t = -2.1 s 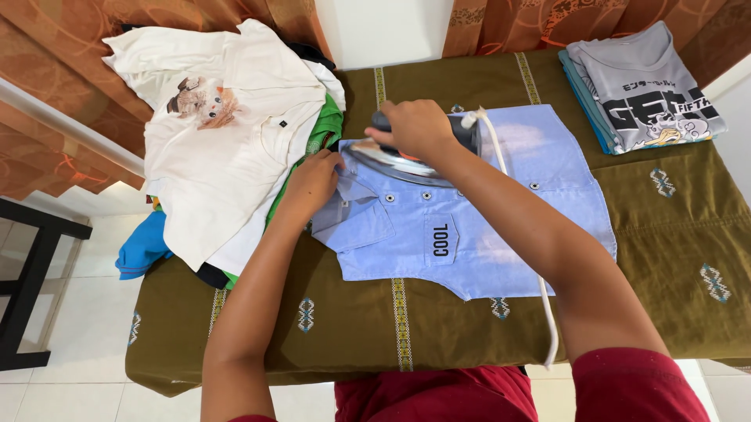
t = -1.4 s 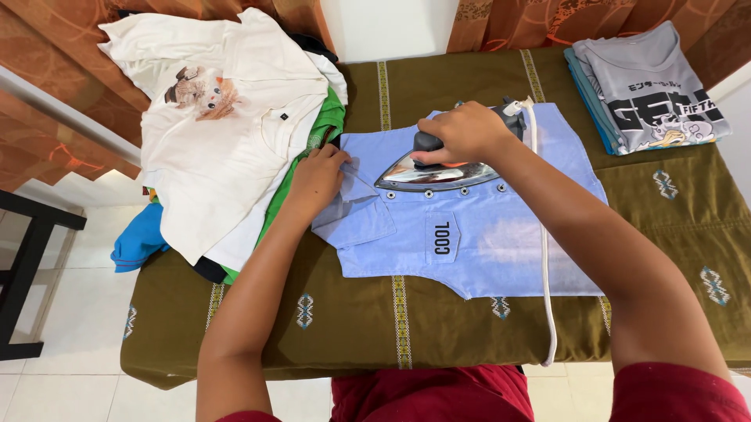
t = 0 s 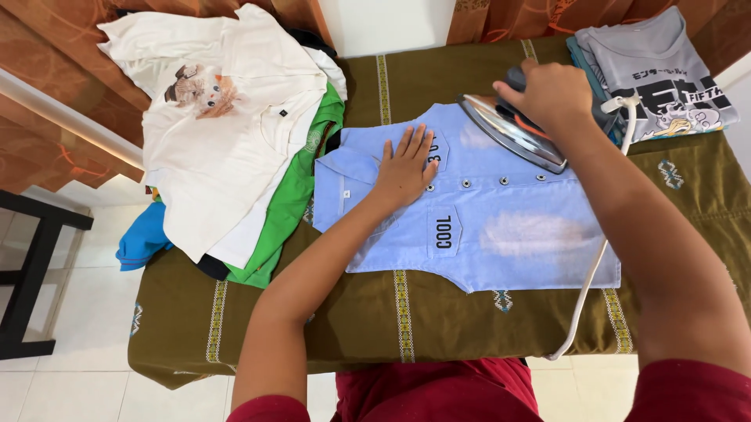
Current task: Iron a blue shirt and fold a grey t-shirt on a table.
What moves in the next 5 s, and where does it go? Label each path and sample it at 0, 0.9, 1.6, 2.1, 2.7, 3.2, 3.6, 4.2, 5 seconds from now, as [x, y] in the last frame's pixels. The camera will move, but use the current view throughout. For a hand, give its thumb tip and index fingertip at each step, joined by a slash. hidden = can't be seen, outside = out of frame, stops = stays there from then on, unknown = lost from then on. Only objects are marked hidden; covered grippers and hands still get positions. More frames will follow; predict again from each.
grey and chrome clothes iron: [534, 127] [516, 142] [521, 138] [520, 131] [519, 142] [517, 142] [516, 134] [509, 142] [503, 137]
left hand: [434, 164]/[428, 132] [433, 163]/[428, 133] [433, 163]/[429, 134] [432, 164]/[428, 133] [432, 164]/[429, 134] [438, 167]/[437, 129] [423, 159]/[419, 144] [416, 151]/[409, 148] [416, 151]/[417, 137]
right hand: [499, 85]/[535, 78] [472, 120]/[501, 111] [484, 109]/[516, 108] [486, 99]/[512, 98] [480, 114]/[503, 113] [475, 120]/[498, 113] [476, 103]/[503, 103] [474, 114]/[497, 111] [466, 118]/[489, 110]

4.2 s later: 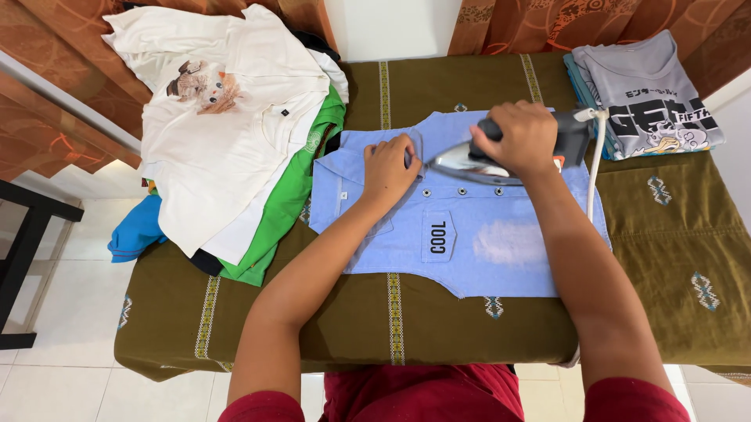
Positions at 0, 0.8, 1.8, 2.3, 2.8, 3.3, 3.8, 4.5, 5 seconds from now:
grey and chrome clothes iron: [507, 152] [501, 148] [534, 129] [548, 127] [534, 177] [523, 220] [517, 227] [547, 232] [581, 239]
left hand: [415, 157]/[409, 154] [415, 158]/[417, 143] [481, 155]/[482, 134] [497, 189]/[508, 183] [433, 234]/[458, 212] [428, 220]/[430, 218] [421, 215]/[428, 210] [417, 214]/[428, 211] [430, 235]/[436, 226]
right hand: [474, 124]/[497, 122] [466, 128]/[488, 121] [496, 93]/[526, 96] [530, 100]/[553, 79] [516, 159]/[544, 137] [501, 208]/[529, 188] [493, 203]/[530, 194] [533, 209]/[566, 196] [559, 221]/[589, 213]

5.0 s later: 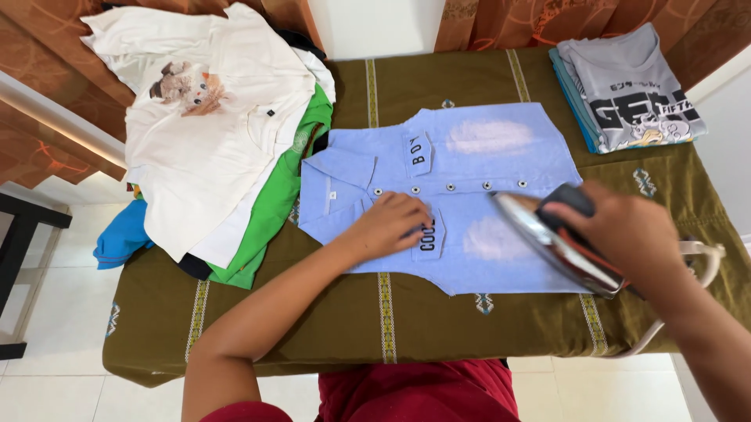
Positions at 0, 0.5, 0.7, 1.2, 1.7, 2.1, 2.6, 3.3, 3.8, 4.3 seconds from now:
grey and chrome clothes iron: [568, 238] [530, 225] [472, 229] [421, 240] [423, 241] [427, 235] [495, 249] [520, 253] [502, 259] [510, 257]
left hand: [419, 237]/[425, 228] [356, 214]/[372, 209] [359, 218]/[363, 214] [352, 206]/[358, 200] [353, 208]/[361, 201] [354, 205]/[362, 196] [408, 248]/[414, 213] stops
right hand: [546, 220]/[576, 212] [523, 202]/[557, 191] [454, 212]/[481, 195] [402, 250]/[415, 217] [408, 250]/[422, 219] [408, 231]/[424, 203] [472, 252]/[488, 223] [504, 255]/[522, 227] [492, 268]/[501, 238] [488, 272]/[497, 241]

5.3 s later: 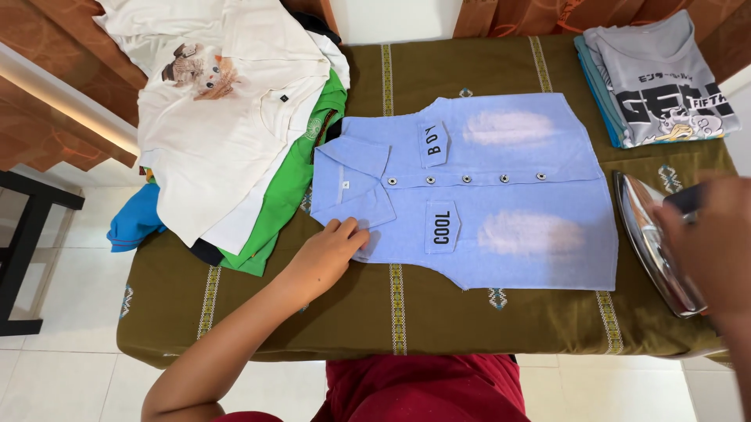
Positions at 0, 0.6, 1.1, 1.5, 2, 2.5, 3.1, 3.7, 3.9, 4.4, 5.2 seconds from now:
grey and chrome clothes iron: [671, 244] [683, 228] stops
light blue sleeveless shirt: [467, 193] [512, 138] [509, 148] [464, 186] [461, 182] [464, 174] [463, 173] [458, 174] stops
left hand: [343, 257]/[362, 240] [322, 140]/[324, 128] [286, 54]/[289, 45] [366, 145]/[369, 123] [343, 126]/[348, 106] [369, 141]/[372, 107] [359, 117]/[364, 104] [351, 107]/[352, 106] [343, 102]/[344, 100] [409, 142]/[418, 125] [432, 167]/[433, 130]
right hand: [641, 217]/[690, 221] [682, 218]/[667, 198] unknown

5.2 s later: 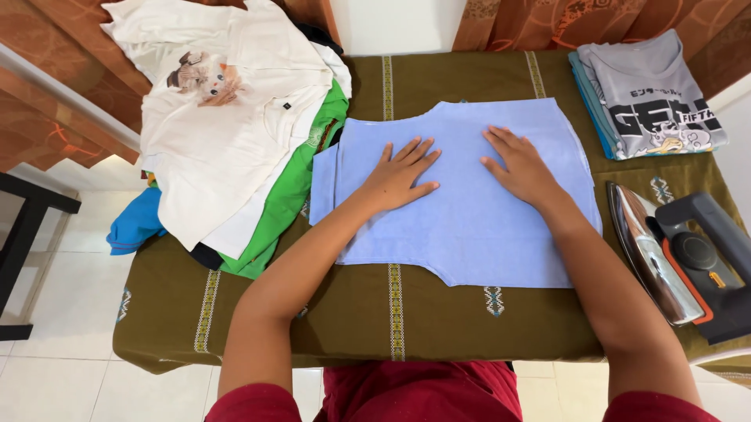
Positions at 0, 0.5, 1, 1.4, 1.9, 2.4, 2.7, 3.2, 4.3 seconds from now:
grey and chrome clothes iron: [681, 256] [681, 256] [681, 256] [681, 256] [681, 256] [679, 261] [683, 263] [562, 193] [543, 158]
left hand: [435, 186]/[436, 151] [434, 189]/[436, 155] [433, 190]/[436, 156] [432, 189]/[436, 155] [429, 183]/[435, 154] [396, 171]/[402, 143] [385, 175]/[391, 149] [383, 172]/[389, 146] [405, 193]/[403, 162]
right hand: [483, 162]/[485, 133] [485, 165]/[485, 139] [484, 166]/[484, 138] [483, 164]/[484, 137] [494, 170]/[495, 143] [672, 209]/[717, 200] [675, 223]/[710, 218] [562, 172]/[590, 155] [528, 117]/[559, 108]

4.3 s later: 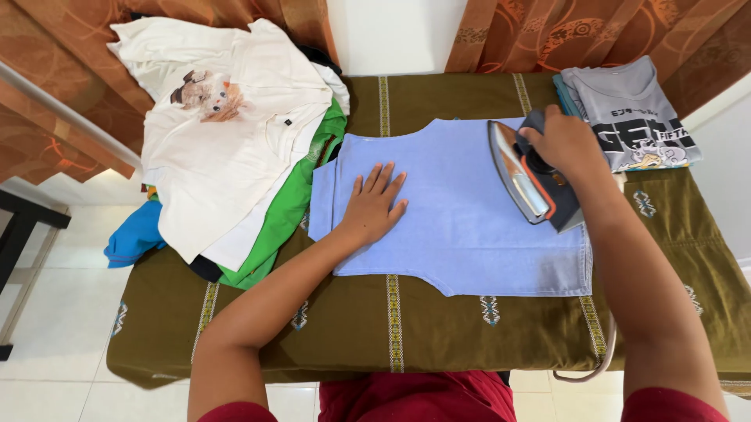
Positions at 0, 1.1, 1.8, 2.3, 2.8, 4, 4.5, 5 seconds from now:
grey and chrome clothes iron: [537, 170] [533, 208] [504, 239] [415, 234] [406, 238] [417, 235] [420, 241] [438, 237]
left hand: [404, 204]/[402, 174] [385, 194]/[389, 167] [374, 191]/[378, 166] [369, 184]/[375, 166] [369, 183]/[375, 165] [370, 185]/[377, 166] [370, 185]/[377, 167] [383, 191]/[387, 173]
right hand: [522, 132]/[551, 124] [509, 187]/[512, 172] [481, 218]/[500, 197] [391, 221]/[399, 197] [385, 231]/[394, 208] [394, 226]/[405, 205] [395, 235]/[406, 215] [412, 222]/[433, 200]

